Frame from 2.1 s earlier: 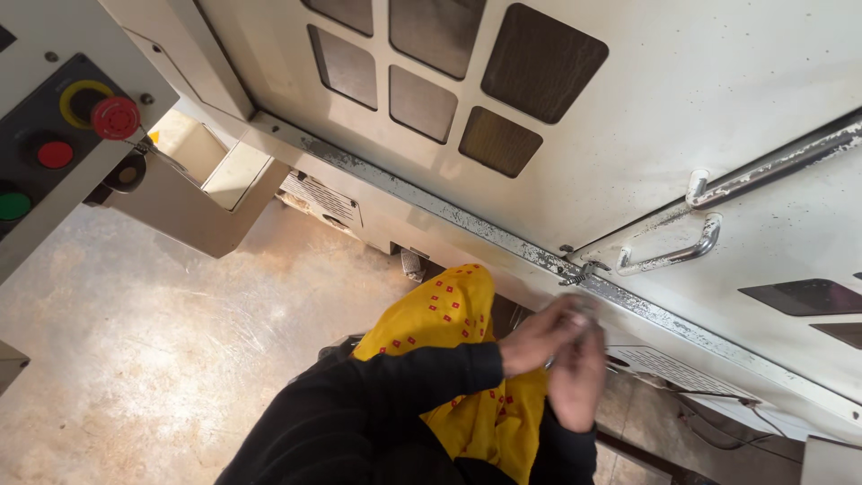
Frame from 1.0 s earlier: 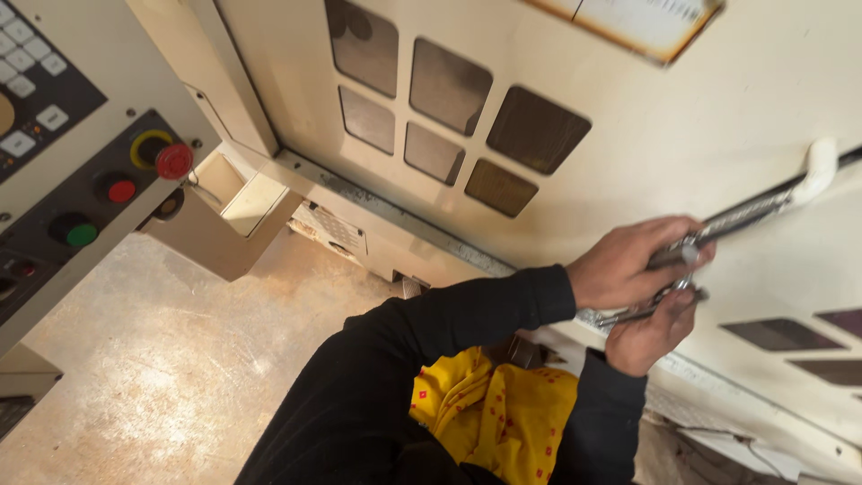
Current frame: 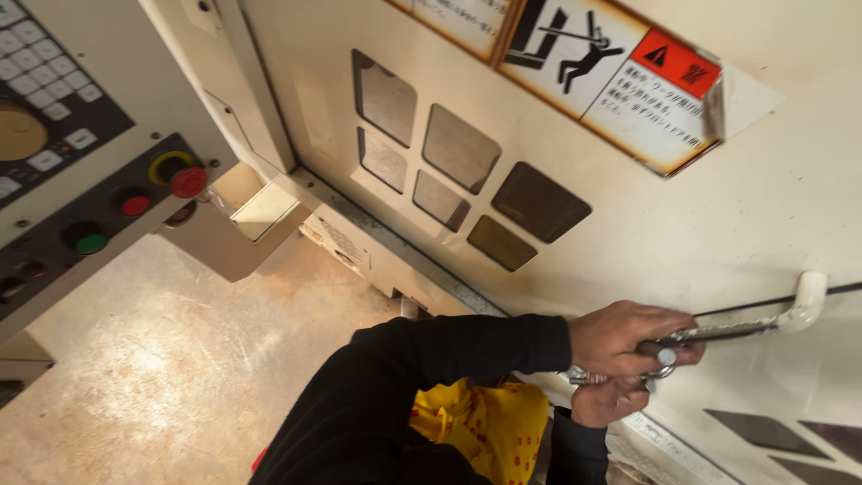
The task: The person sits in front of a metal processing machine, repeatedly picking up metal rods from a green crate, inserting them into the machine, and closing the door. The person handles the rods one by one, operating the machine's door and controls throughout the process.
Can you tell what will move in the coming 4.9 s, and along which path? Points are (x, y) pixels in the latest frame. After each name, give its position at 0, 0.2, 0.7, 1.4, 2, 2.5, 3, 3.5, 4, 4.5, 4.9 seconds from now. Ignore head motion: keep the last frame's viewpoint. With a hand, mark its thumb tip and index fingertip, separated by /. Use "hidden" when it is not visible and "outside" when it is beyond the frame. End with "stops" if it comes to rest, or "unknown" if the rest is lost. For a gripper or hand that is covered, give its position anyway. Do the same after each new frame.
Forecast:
steel rod with hexagonal end: (659, 353) (660, 348) (654, 349) (654, 354) (655, 353) (666, 333) (695, 303) (693, 300) (696, 299) (691, 308) (676, 328)
steel rod with hexagonal end: (606, 380) (607, 378) (606, 379) (612, 383) (614, 381) (615, 367) (628, 365) (629, 365) (636, 356) (631, 369) (628, 375)
left hand: (662, 363)/(691, 341) (671, 359)/(696, 333) (677, 359)/(698, 345) (660, 361)/(703, 335) (670, 362)/(709, 332) (693, 349)/(713, 333) (723, 323)/(741, 277) (731, 317)/(744, 247) (727, 316)/(742, 263) (710, 326)/(728, 281) (696, 345)/(715, 306)
right hand: (640, 381)/(634, 344) (631, 377)/(624, 346) (630, 379)/(623, 347) (630, 382)/(625, 353) (634, 380)/(634, 351) (643, 366)/(640, 340) (682, 371)/(685, 313) (673, 368)/(670, 309) (675, 342)/(669, 313) (667, 354)/(666, 324) (656, 360)/(665, 333)

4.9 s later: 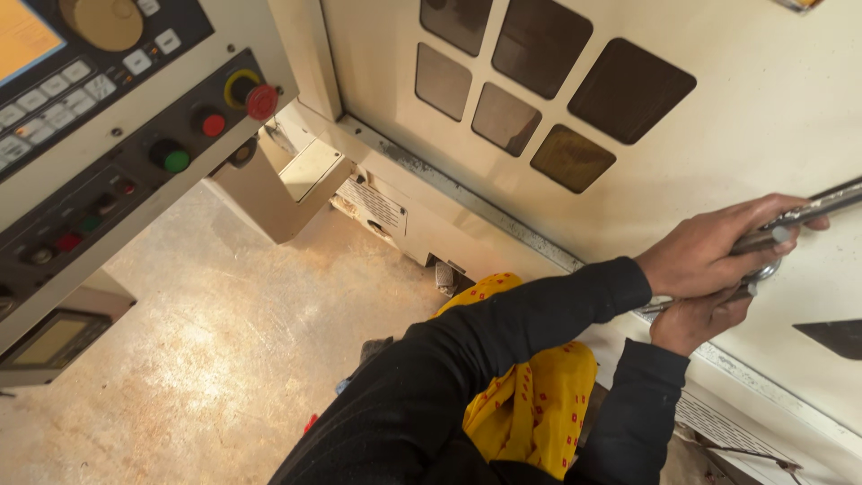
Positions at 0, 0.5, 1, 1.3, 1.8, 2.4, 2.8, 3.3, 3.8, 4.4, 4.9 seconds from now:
steel rod with hexagonal end: (760, 240) (751, 252) (741, 251) stops
steel rod with hexagonal end: (700, 299) (692, 306) (686, 309) stops
left hand: (784, 253)/(805, 211) (781, 265)/(803, 228) (775, 266)/(800, 226) (775, 265)/(798, 227) (775, 261)/(801, 225) (774, 258)/(805, 221) (774, 260)/(807, 222) (770, 263)/(806, 222) stops
right hand: (735, 278)/(739, 255) (710, 282)/(715, 273) (720, 294)/(704, 285) (722, 296)/(709, 282) (721, 291)/(701, 282) (719, 290)/(695, 284) stops

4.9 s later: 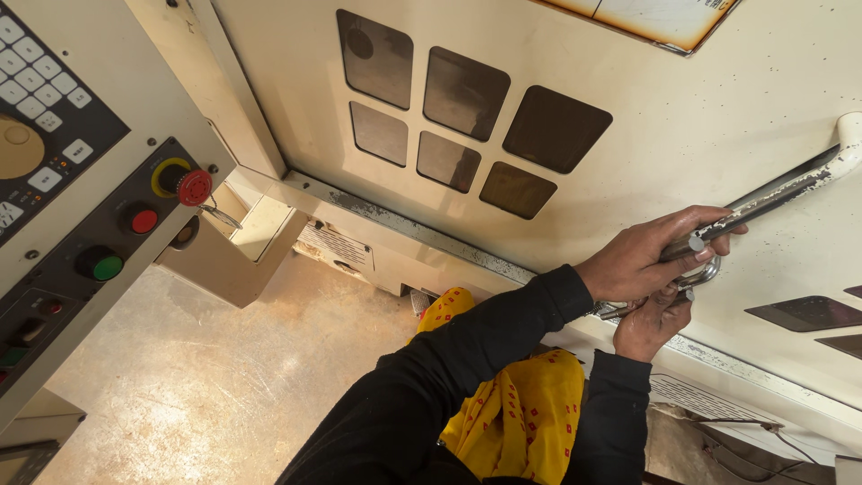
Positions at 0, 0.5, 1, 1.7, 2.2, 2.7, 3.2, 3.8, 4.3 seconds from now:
steel rod with hexagonal end: (681, 248) (681, 248) (683, 248) (684, 259) hidden hidden hidden (377, 346) (567, 245)
steel rod with hexagonal end: (646, 304) (646, 305) (646, 305) hidden hidden hidden hidden outside (751, 343)
left hand: (710, 261)/(735, 217) (711, 262)/(732, 219) (712, 263)/(735, 220) (703, 270)/(727, 218) (383, 421)/(387, 383) (354, 457)/(363, 409) (371, 408)/(383, 358) (387, 375)/(399, 310) (613, 244)/(636, 244)
right hand: (674, 285)/(652, 282) (673, 288)/(650, 284) (677, 286)/(653, 280) (581, 442)/(587, 443) (576, 481)/(582, 462) outside/(571, 462) outside/(576, 478) (615, 449)/(612, 454) (752, 321)/(732, 303)

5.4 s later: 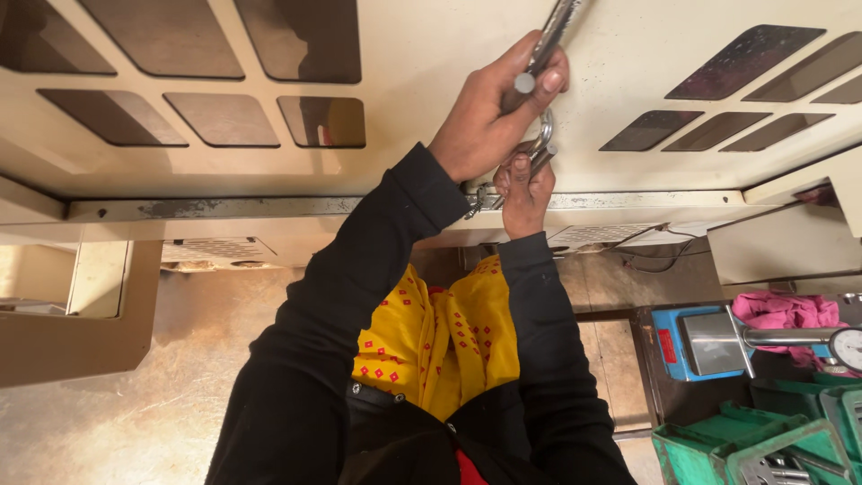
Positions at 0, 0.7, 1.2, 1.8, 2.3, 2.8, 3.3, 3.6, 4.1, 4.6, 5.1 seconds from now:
cream sliding machine door with windows and warning labels: (304, 35) (118, 32) outside outside outside hidden hidden hidden hidden hidden hidden
steel rod with hexagonal end: (519, 92) (322, 89) (28, 90) (189, 51) (242, 34) (432, 289) (586, 351) (546, 261) (495, 210) stops
steel rod with hexagonal end: (528, 171) (519, 178) (515, 172) (538, 198) (538, 205) (538, 336) hidden hidden hidden hidden hidden
shiny machined steel rod: hidden hidden hidden hidden hidden (453, 281) (592, 373) (557, 383) (721, 358) (721, 370) (725, 370)
left hand: (561, 81)/(561, 81) (360, 58)/(373, 71) (9, 35)/(33, 64) (212, 28)/(202, 6) (267, 32)/(277, 20) (449, 278)/(474, 272) (607, 366)/(622, 362) (556, 268)/(564, 258) (508, 211)/(510, 209) stops
right hand: (525, 157)/(512, 161) (520, 155)/(507, 162) (517, 154)/(506, 156) (534, 191)/(520, 187) (537, 205)/(525, 202) (535, 337)/(542, 325) (576, 408)/(609, 393) (566, 398)/(568, 393) (695, 355)/(709, 360) (684, 363)/(704, 368) (688, 363)/(703, 369)

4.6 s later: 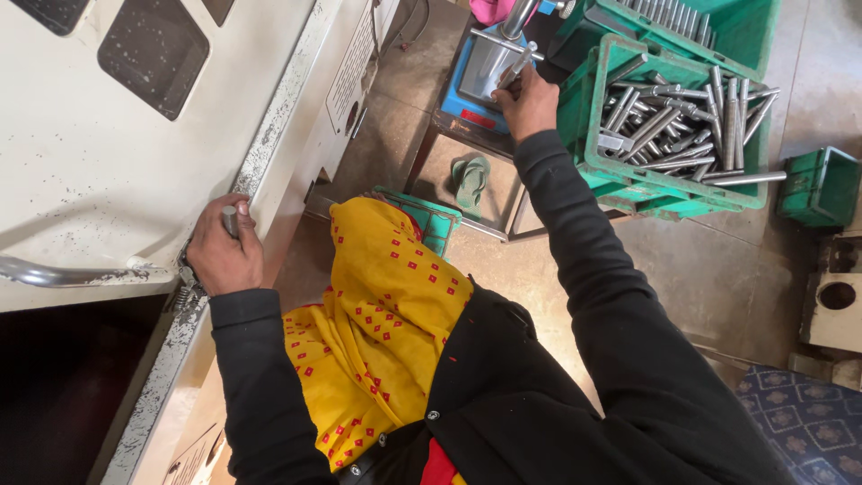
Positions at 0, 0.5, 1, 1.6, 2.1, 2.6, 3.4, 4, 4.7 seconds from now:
shiny machined steel rod: (517, 67) (519, 62) (520, 52) (518, 51) (506, 67) (509, 87) (512, 76) (506, 63) (509, 69)
right hand: (495, 94)/(508, 81) (497, 90)/(509, 80) (500, 72)/(510, 58) (503, 67)/(511, 56) (494, 74)/(516, 57) (519, 83)/(526, 78) (492, 91)/(507, 86) (491, 74)/(508, 71) (491, 65)/(508, 54)

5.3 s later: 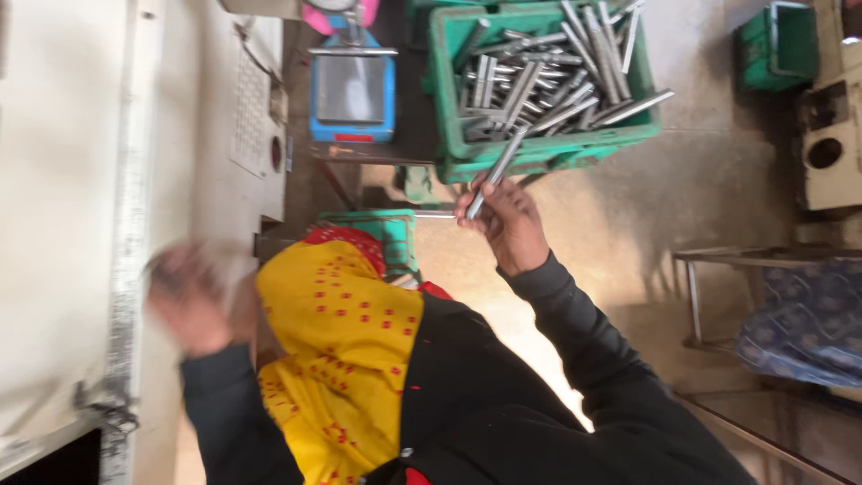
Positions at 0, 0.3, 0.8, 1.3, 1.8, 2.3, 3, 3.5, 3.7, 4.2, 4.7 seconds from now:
steel rod with hexagonal end: (172, 276) (511, 85) (521, 103) stops
shiny machined steel rod: (496, 172) (534, 115) (626, 87) (340, 250) (336, 271) (332, 274) (360, 281) (509, 143) (490, 112) (498, 91) (345, 247)
flat metal snap gauge: (482, 121) (482, 121) (482, 121) (340, 258) (318, 285) (334, 281) (353, 289) (341, 288) (362, 274) (369, 268) (328, 285)
left hand: (167, 260)/(188, 246) (517, 84)/(521, 64) (467, 114)/(470, 101) (316, 228)/(343, 228) (288, 259)/(323, 260) (306, 259)/(336, 259) (327, 262)/(359, 263) (320, 266)/(340, 266) (343, 261)/(353, 256) (384, 254)/(385, 244) (297, 276)/(331, 283)
right hand: (490, 184)/(476, 185) (527, 133)/(529, 118) (594, 93)/(586, 85) (375, 226)/(343, 238) (355, 273)/(346, 263) (355, 272)/(349, 261) (373, 283)/(373, 291) (491, 157)/(497, 141) (492, 122)/(496, 104) (505, 112)/(515, 101) (369, 249)/(353, 240)

